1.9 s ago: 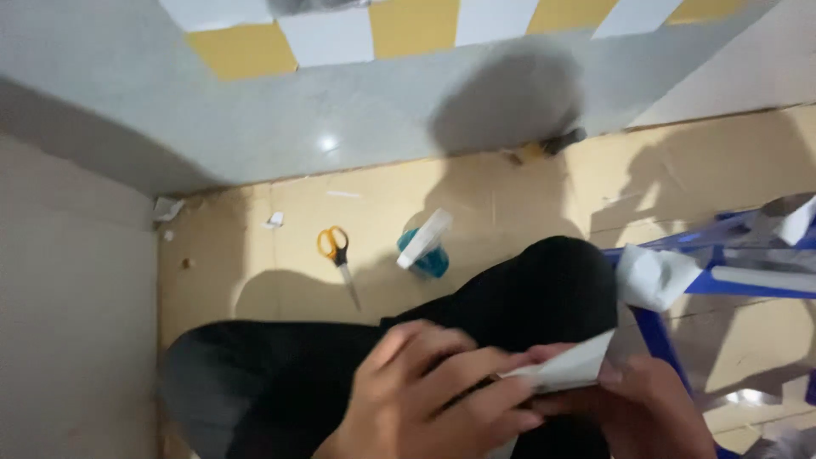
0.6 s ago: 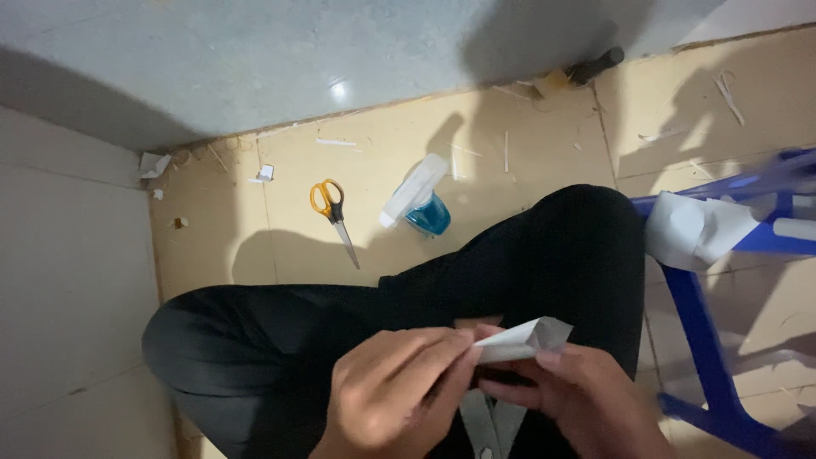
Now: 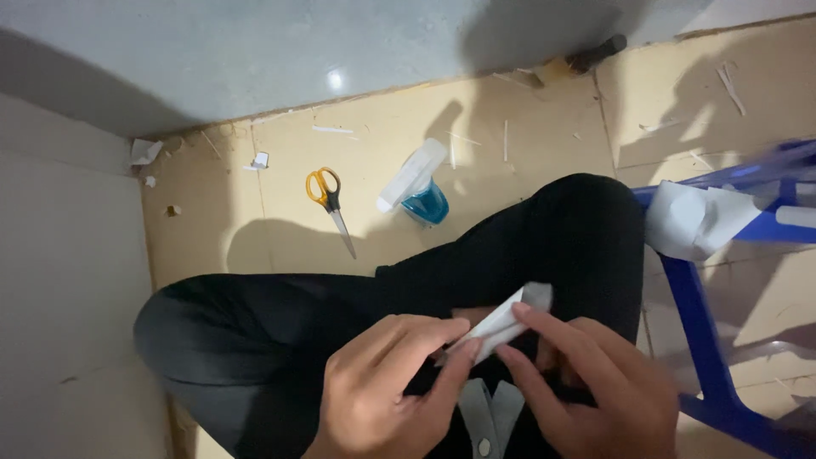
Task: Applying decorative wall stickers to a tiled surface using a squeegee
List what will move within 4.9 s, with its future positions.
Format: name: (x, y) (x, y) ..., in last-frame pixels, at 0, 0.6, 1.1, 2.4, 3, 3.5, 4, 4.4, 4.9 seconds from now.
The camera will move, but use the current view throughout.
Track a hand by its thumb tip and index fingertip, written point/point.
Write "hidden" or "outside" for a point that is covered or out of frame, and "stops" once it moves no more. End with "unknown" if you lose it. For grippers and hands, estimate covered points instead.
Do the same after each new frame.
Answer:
gray marble-pattern square sticker with white back: (506, 321) (502, 333) (505, 331) (499, 348) (459, 308) (479, 319) (480, 330) (488, 327) (481, 326)
left hand: (469, 350)/(462, 327) (475, 381)/(469, 338) (473, 338)/(465, 329) (458, 330)/(458, 340) (417, 315)/(416, 315) (439, 323)/(433, 325) (455, 325)/(448, 316) (469, 336)/(450, 330) (456, 324)/(445, 314)
right hand: (506, 357)/(523, 310) (511, 369)/(524, 333) (514, 374)/(513, 342) (516, 381)/(510, 391) (511, 406)/(507, 331) (489, 368)/(502, 309) (502, 354)/(495, 334) (500, 358)/(494, 331) (493, 352)/(470, 353)

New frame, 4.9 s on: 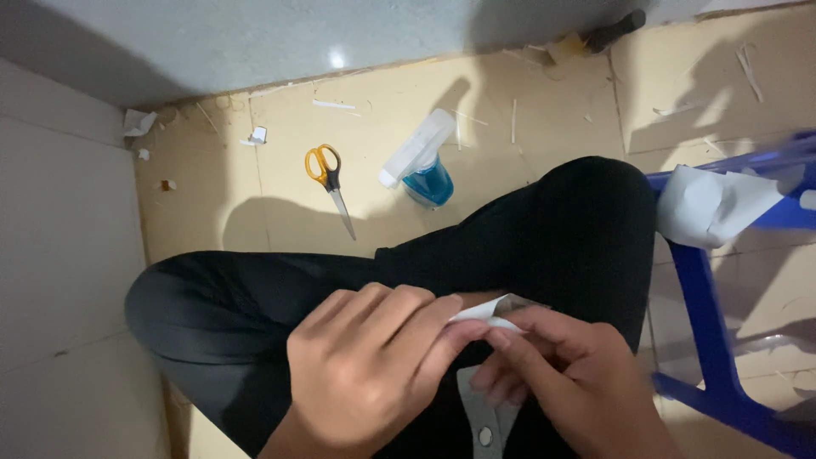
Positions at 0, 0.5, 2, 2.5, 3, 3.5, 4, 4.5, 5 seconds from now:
gray marble-pattern square sticker with white back: (491, 314) (484, 334) (558, 331) (544, 336) (545, 327) (556, 332) (559, 340) (553, 329) (546, 333)
left hand: (467, 310)/(456, 300) (443, 317)/(442, 287) (534, 384)/(538, 349) (530, 366)/(518, 340) (526, 362)/(526, 313) (536, 376)/(536, 324) (529, 367)/(535, 339) (529, 364)/(540, 320) (531, 358)/(526, 291)
right hand: (500, 340)/(476, 341) (510, 373)/(479, 351) (553, 304)/(510, 263) (603, 286)/(496, 244) (612, 284)/(477, 264) (641, 283)/(515, 285) (630, 305)/(503, 255) (544, 339)/(507, 267) (542, 307)/(499, 260)

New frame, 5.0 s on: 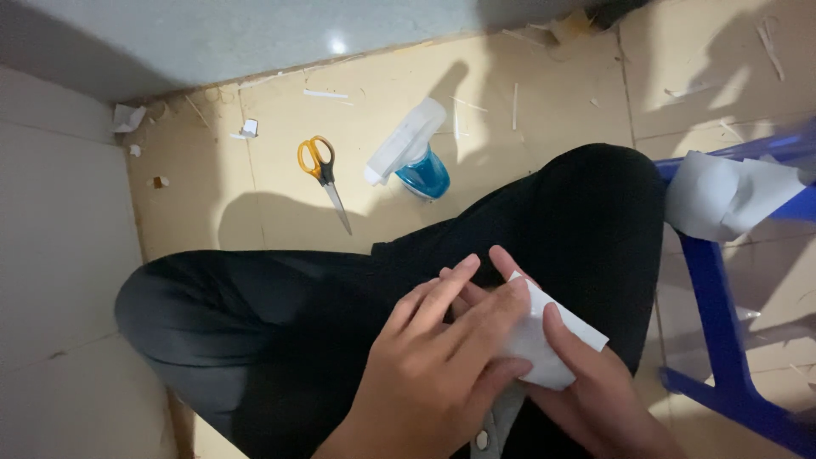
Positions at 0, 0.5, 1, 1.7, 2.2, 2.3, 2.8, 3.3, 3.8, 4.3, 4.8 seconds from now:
gray marble-pattern square sticker with white back: (544, 334) (536, 326) (531, 319) (546, 323) (549, 315) (554, 312) (556, 308) (523, 353) (510, 357) (499, 348) (497, 367)
left hand: (528, 361)/(523, 290) (538, 390)/(541, 299) (507, 369)/(521, 352) (509, 375)/(527, 352) (514, 369)/(537, 344) (515, 369)/(544, 342) (490, 396)/(518, 372) (493, 339)/(490, 287) (482, 353)/(481, 335) (481, 376)/(468, 361) (466, 391)/(461, 388)
right hand: (540, 307)/(496, 257) (553, 294)/(500, 261) (553, 289)/(500, 258) (572, 284)/(513, 244) (585, 268)/(523, 230) (592, 265)/(534, 226) (591, 268)/(537, 234) (535, 326)/(486, 323) (497, 351)/(464, 358) (496, 374)/(499, 361) (503, 395)/(471, 351)

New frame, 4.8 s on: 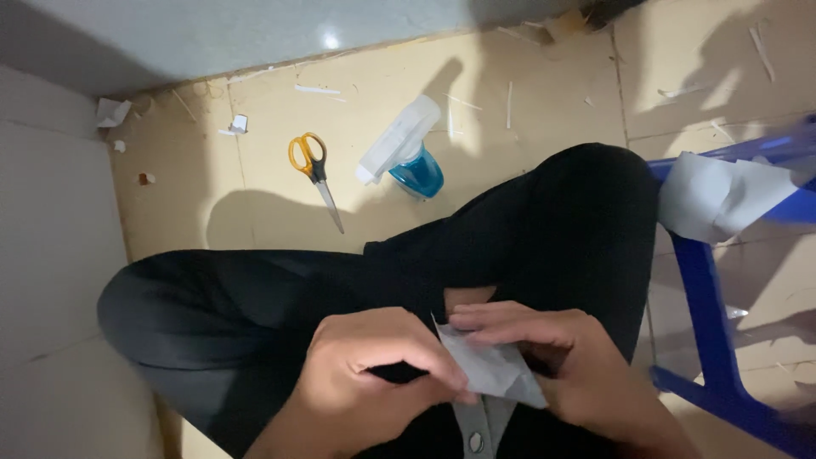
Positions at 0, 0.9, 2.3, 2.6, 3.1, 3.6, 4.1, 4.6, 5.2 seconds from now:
gray marble-pattern square sticker with white back: (491, 366) outside hidden hidden hidden hidden hidden hidden hidden
left hand: (461, 391)/(455, 389) (643, 282)/(756, 346) unknown
right hand: (497, 393)/(465, 350) (815, 207)/outside unknown

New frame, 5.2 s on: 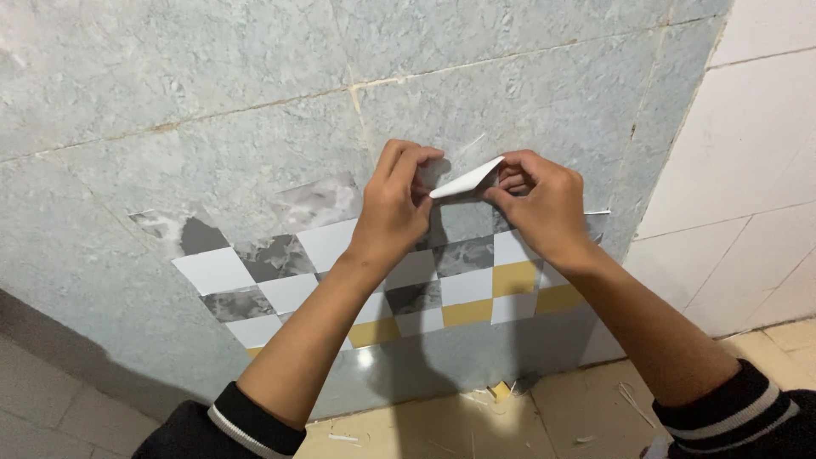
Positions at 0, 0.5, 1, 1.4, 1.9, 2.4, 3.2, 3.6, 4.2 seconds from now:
left hand: (424, 195)/(440, 156) (428, 195)/(444, 162) (456, 198)/(448, 151) (467, 200)/(448, 155) (472, 194)/(449, 153) (467, 197)/(454, 156) (462, 202)/(450, 158) (449, 192)/(444, 160) (446, 177)/(441, 162)
right hand: (484, 195)/(497, 167) (488, 195)/(492, 167) (493, 197)/(489, 169) (505, 191)/(494, 171) (500, 191)/(494, 171) (500, 189)/(496, 164) (498, 196)/(504, 175) stops

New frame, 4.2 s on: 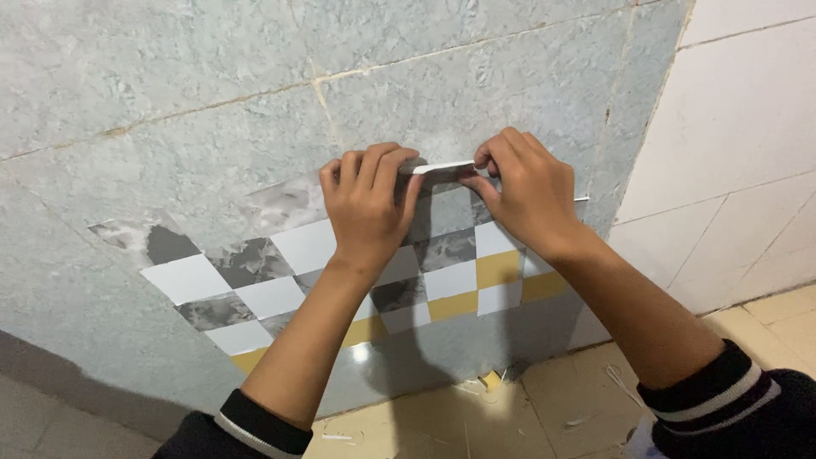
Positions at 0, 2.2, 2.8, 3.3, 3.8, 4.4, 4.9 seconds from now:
gray marble-pattern square sticker with white back: (445, 172) (467, 158) (466, 165) (470, 173) (476, 195) (473, 191) (463, 189)
white squeegee with pink blade: hidden hidden (457, 207) (464, 209) (475, 208) (456, 209) (451, 215)
left hand: (420, 167)/(414, 151) (428, 180)/(435, 171) (440, 177)/(429, 182) (446, 191)/(441, 197) (450, 207)/(442, 217) (438, 183)/(433, 186) (419, 182)/(422, 164)

